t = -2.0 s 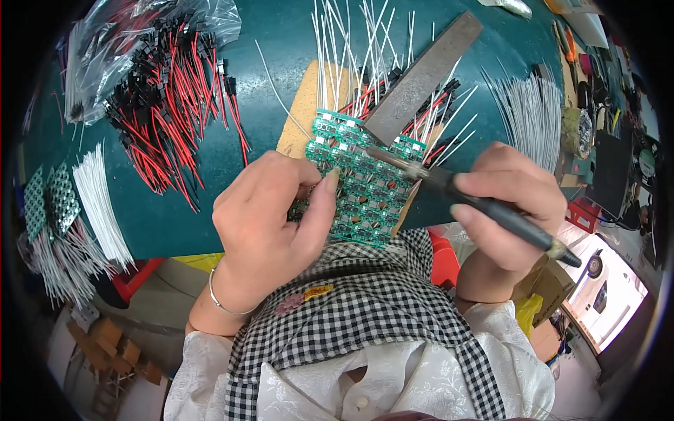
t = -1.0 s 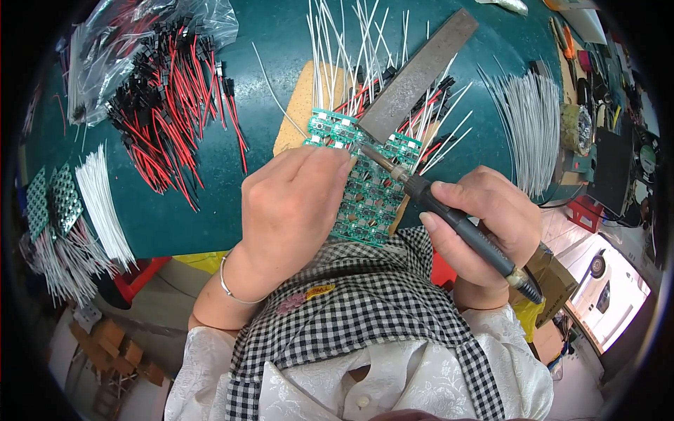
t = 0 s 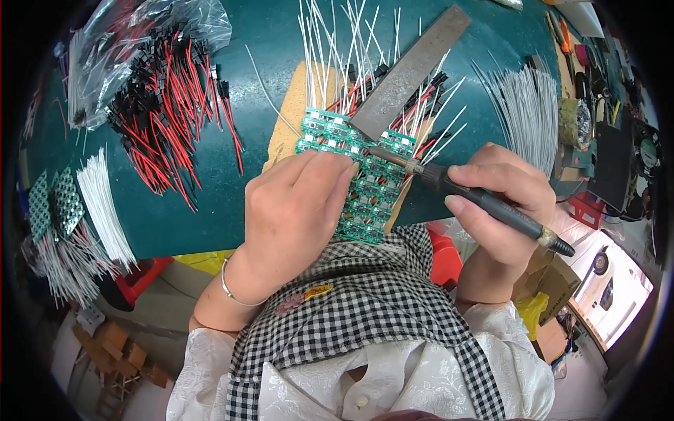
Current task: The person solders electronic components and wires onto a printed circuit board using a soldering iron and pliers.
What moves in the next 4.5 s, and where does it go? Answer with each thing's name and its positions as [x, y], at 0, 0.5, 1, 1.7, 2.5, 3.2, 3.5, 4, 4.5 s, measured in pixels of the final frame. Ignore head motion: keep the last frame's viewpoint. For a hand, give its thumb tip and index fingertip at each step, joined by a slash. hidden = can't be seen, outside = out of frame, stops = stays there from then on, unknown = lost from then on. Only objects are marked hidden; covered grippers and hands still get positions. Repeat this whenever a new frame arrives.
soldering iron: [465, 191] [461, 198] [466, 193] [485, 191] [454, 214] [487, 204] [481, 200] [477, 206] [483, 212]
thin solder wire: [344, 170] [351, 164] [282, 234] [359, 177] hidden hidden hidden hidden hidden
left hand: [345, 167]/[343, 167] [337, 176]/[331, 179] [288, 234]/[261, 243] [341, 191]/[341, 187] [355, 166]/[356, 161] [357, 180]/[356, 176] [360, 173]/[359, 169] [358, 178]/[356, 180] [365, 173]/[369, 170]
right hand: [454, 201]/[457, 170] [450, 210]/[448, 179] [453, 202]/[458, 166] [476, 207]/[482, 173] [442, 218]/[453, 191] [474, 215]/[485, 186] [467, 211]/[476, 182] [468, 218]/[470, 189] [468, 218]/[482, 191]

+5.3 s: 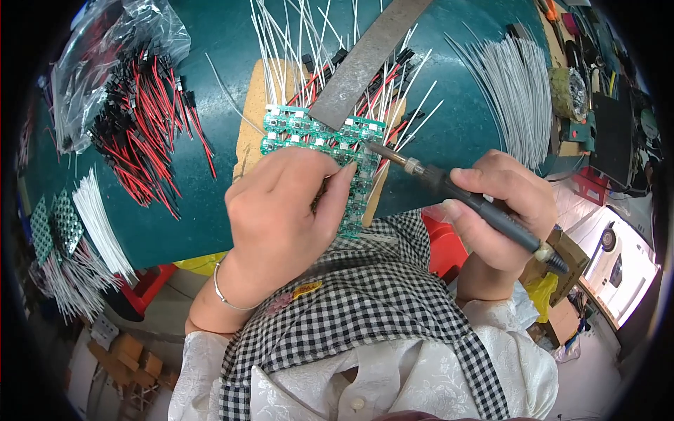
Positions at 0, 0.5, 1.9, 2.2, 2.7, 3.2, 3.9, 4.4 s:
soldering iron: [463, 197] [483, 197] [477, 192] [505, 193] [488, 187] [516, 190] [569, 170] [498, 199]
thin solder wire: hidden hidden hidden [352, 175] [341, 185] [335, 188] hidden hidden
left hand: [336, 169]/[332, 172] [343, 172]/[344, 167] [352, 169]/[355, 161] [333, 184]/[334, 177] [323, 194]/[324, 189] [319, 197]/[319, 194] [304, 204]/[294, 209] [346, 172]/[350, 168]
right hand: [451, 205]/[461, 174] [468, 204]/[475, 174] [469, 212]/[468, 177] [493, 211]/[497, 177] [473, 201]/[473, 167] [505, 210]/[510, 170] [571, 139]/[587, 136] [485, 208]/[490, 179]

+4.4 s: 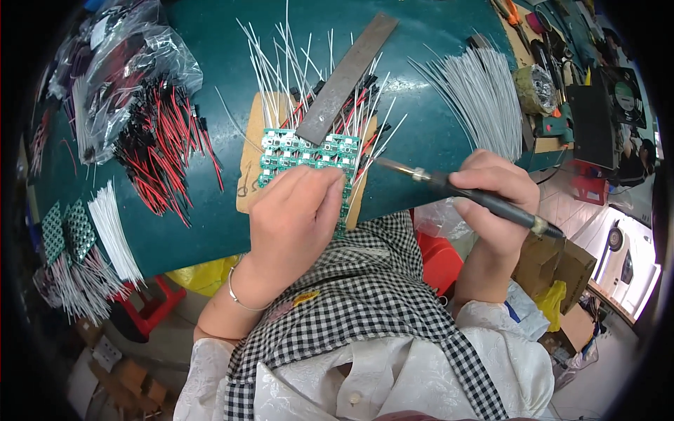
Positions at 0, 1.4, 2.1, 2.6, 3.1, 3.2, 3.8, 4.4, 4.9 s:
soldering iron: [469, 192] [452, 99] [376, 61] [380, 49] [405, 34] [405, 34] [445, 7] [448, 170] [397, 189]
green circuit board panel with wires: [306, 177] [311, 186] [323, 181] [322, 180] [321, 180] [319, 180] [325, 185] [317, 182] [328, 180]
flat metal file: [345, 78] [345, 78] [347, 87] [351, 85] [354, 63] [354, 63] [400, 3] [401, 12] [401, 12]
thin solder wire: hidden [252, 217] [269, 213] [262, 213] [262, 216] [261, 215] [263, 221] [252, 207] [279, 204]
left hand: [334, 183]/[336, 178] [261, 208]/[254, 203] [282, 205]/[268, 194] [281, 202]/[269, 194] [278, 204]/[266, 198] [278, 204]/[265, 197] [279, 210]/[268, 202] [275, 200]/[256, 190] [294, 206]/[287, 187]
right hand: [459, 202]/[457, 174] [420, 99]/[405, 76] [384, 81]/[348, 57] [391, 69]/[362, 53] [397, 55]/[383, 30] [398, 56]/[385, 32] [437, 22]/[439, 6] [424, 202]/[420, 191] [338, 231]/[355, 214]

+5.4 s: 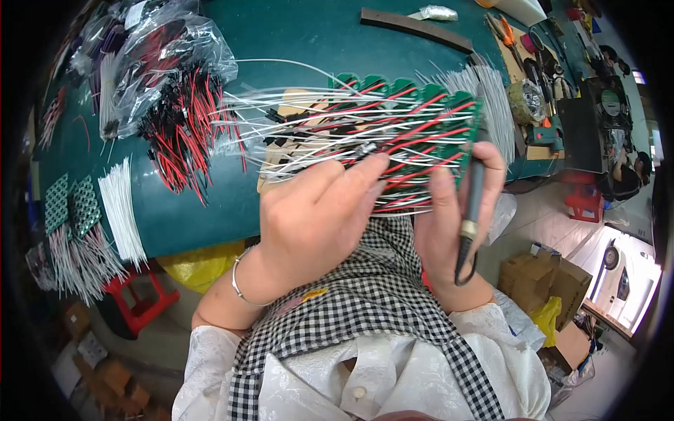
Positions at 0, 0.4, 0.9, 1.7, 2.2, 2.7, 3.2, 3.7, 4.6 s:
soldering iron: [477, 168] [453, 164] [387, 125] [398, 126] [390, 125] [399, 114] [388, 109] [470, 144] [440, 205]
green circuit board panel with wires: [405, 142] [377, 165] [367, 172] [371, 174] [368, 175] [375, 178] [367, 179] [383, 181] [383, 181]
left hand: [365, 183]/[379, 158] [335, 198]/[348, 181] [336, 213]/[344, 192] [349, 220]/[346, 201] [336, 200]/[335, 190] [335, 197]/[335, 176] [330, 193]/[318, 169] [322, 183]/[323, 168] [347, 184]/[349, 178]
right hand: [426, 171]/[465, 141] [392, 183]/[430, 150] [375, 166]/[370, 133] [377, 160]/[374, 122] [370, 160]/[372, 121] [366, 149]/[377, 106] [362, 134]/[370, 102] [462, 189]/[459, 131] [429, 212]/[431, 189]

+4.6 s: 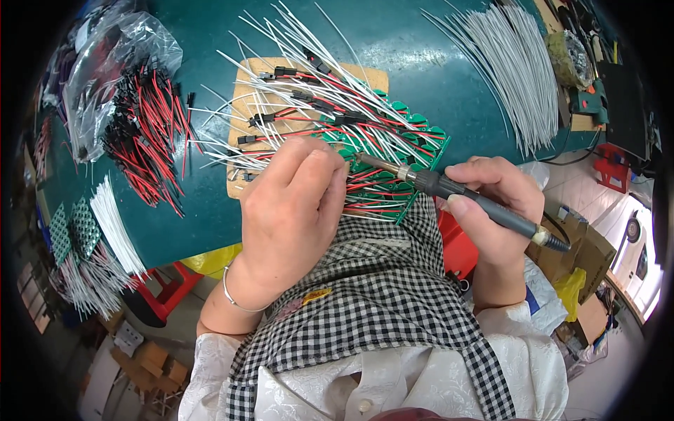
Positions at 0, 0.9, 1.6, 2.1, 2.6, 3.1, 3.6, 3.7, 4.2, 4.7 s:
soldering iron: [461, 194] [464, 198] [463, 210] [452, 208] [452, 209] [497, 147] [526, 116] [567, 143] [414, 193] [471, 211]
green circuit board panel with wires: [383, 160] [383, 160] [386, 162] [385, 163] [386, 164] [386, 160] [396, 115] [404, 81] [353, 147] [359, 157]
thin solder wire: hidden [329, 160] [334, 162] [345, 161] [345, 161] hidden hidden hidden hidden hidden
left hand: [339, 168]/[337, 163] [330, 162]/[323, 158] [334, 165]/[325, 160] [336, 164]/[329, 160] [337, 164]/[331, 160] [337, 161]/[331, 160] [321, 147]/[312, 129] [298, 147]/[286, 123] [324, 182]/[321, 158] [341, 192]/[335, 160]
right hand: [446, 202]/[450, 171] [453, 205]/[456, 176] [456, 217]/[458, 191] [442, 210]/[443, 188] [442, 210]/[445, 188] [458, 156]/[476, 121] [457, 126]/[500, 122] [467, 127]/[517, 140] [383, 231]/[390, 220] [482, 244]/[465, 189]

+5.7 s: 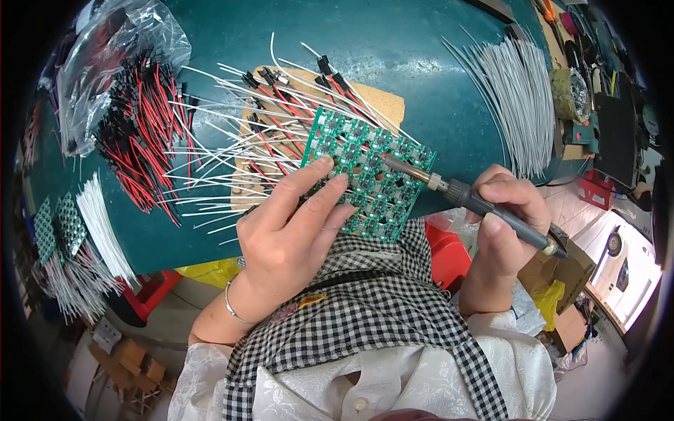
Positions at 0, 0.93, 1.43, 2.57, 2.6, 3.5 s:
soldering iron: [481, 206] [481, 221] [492, 226] [619, 172] [619, 167] [608, 163]
left hand: [344, 208]/[343, 178] [344, 206]/[344, 178] [343, 207]/[341, 177] [336, 249]/[335, 241] [337, 250]/[336, 241] [317, 238]/[317, 233]
right hand: [485, 223]/[486, 186] [480, 236]/[484, 203] [488, 238]/[493, 208] [623, 184]/[619, 181] [622, 181]/[619, 179] [618, 171]/[615, 167]

